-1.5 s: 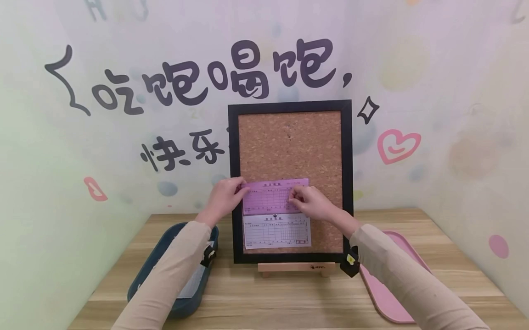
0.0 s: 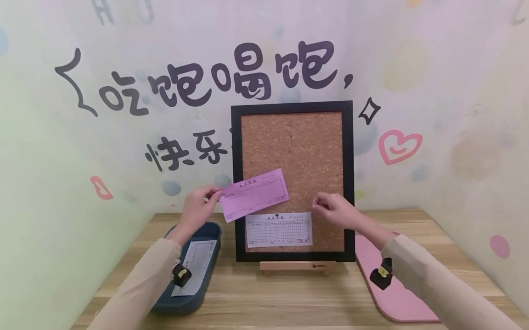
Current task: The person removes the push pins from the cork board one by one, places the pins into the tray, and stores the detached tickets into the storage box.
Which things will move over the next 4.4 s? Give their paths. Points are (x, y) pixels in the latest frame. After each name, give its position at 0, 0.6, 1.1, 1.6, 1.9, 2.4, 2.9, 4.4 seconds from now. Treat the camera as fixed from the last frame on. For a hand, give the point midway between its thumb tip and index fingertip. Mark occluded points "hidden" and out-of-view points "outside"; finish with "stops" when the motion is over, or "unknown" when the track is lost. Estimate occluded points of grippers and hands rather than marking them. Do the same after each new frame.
pink paper ticket: (254, 195) (219, 207) (197, 225) (186, 240) (185, 248) (190, 257) (192, 265) (195, 265)
small metal push pin: (315, 199) (347, 216) (369, 230) (378, 249) (385, 261) (393, 273) (389, 279) (389, 280)
left hand: (222, 193) (185, 210) (163, 230) (154, 250) (159, 258) (168, 264) (173, 274) (177, 286)
right hand: (312, 208) (342, 226) (366, 239) (376, 252) (383, 264) (393, 275) (388, 283) (387, 279)

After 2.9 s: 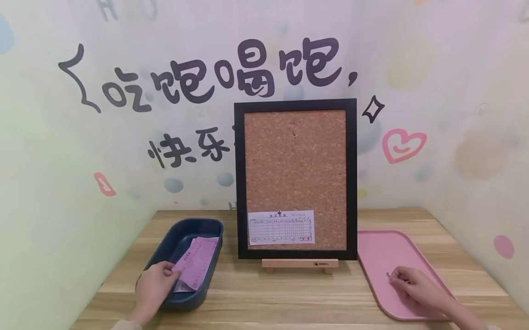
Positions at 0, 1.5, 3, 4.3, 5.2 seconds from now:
left hand: (175, 270) (180, 282) (234, 216) (246, 211) (245, 212)
right hand: (390, 282) (388, 278) (341, 231) (286, 218) (280, 213)

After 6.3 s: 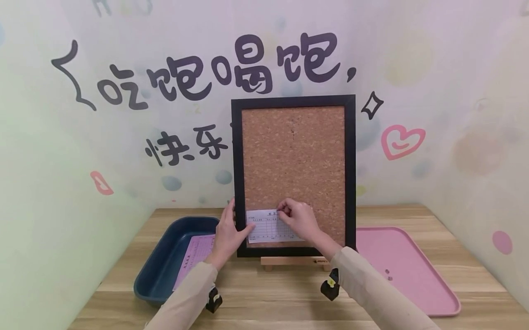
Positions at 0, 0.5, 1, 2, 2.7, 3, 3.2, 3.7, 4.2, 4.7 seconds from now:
small metal push pin: (279, 211) (279, 211) (279, 211) (278, 210) (279, 211) (279, 211) (279, 210) (279, 211) (284, 212) (291, 213)
right hand: (278, 212) (278, 212) (278, 212) (278, 213) (278, 213) (278, 213) (278, 212) (279, 214) (283, 218) (289, 221)

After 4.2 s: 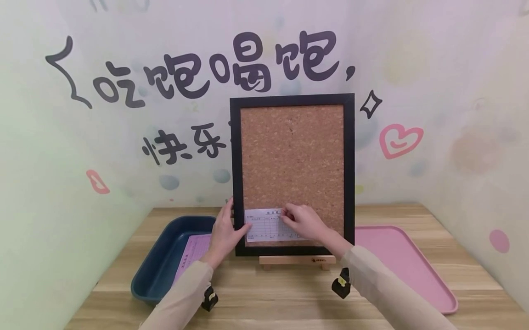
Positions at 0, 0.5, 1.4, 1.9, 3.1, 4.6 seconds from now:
small metal push pin: (283, 212) (289, 212) (293, 211) (293, 212) (293, 212) (304, 214)
left hand: (241, 211) (241, 209) (242, 203) (252, 209) (256, 215) (243, 219)
right hand: (281, 217) (288, 220) (290, 221) (290, 222) (290, 223) (299, 223)

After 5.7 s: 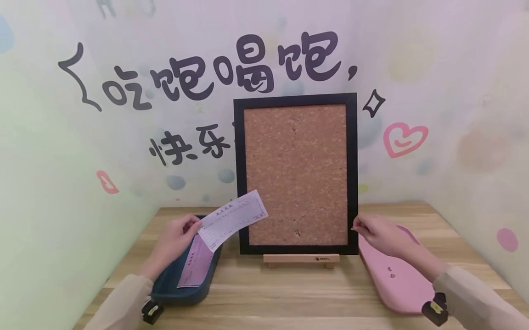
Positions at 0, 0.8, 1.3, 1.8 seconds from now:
white paper ticket: (233, 219) (190, 227) (192, 241) (197, 249)
small metal push pin: (354, 225) (375, 242) (385, 261) (389, 269)
left hand: (201, 224) (165, 241) (170, 254) (177, 263)
right hand: (353, 229) (375, 244) (384, 261) (389, 268)

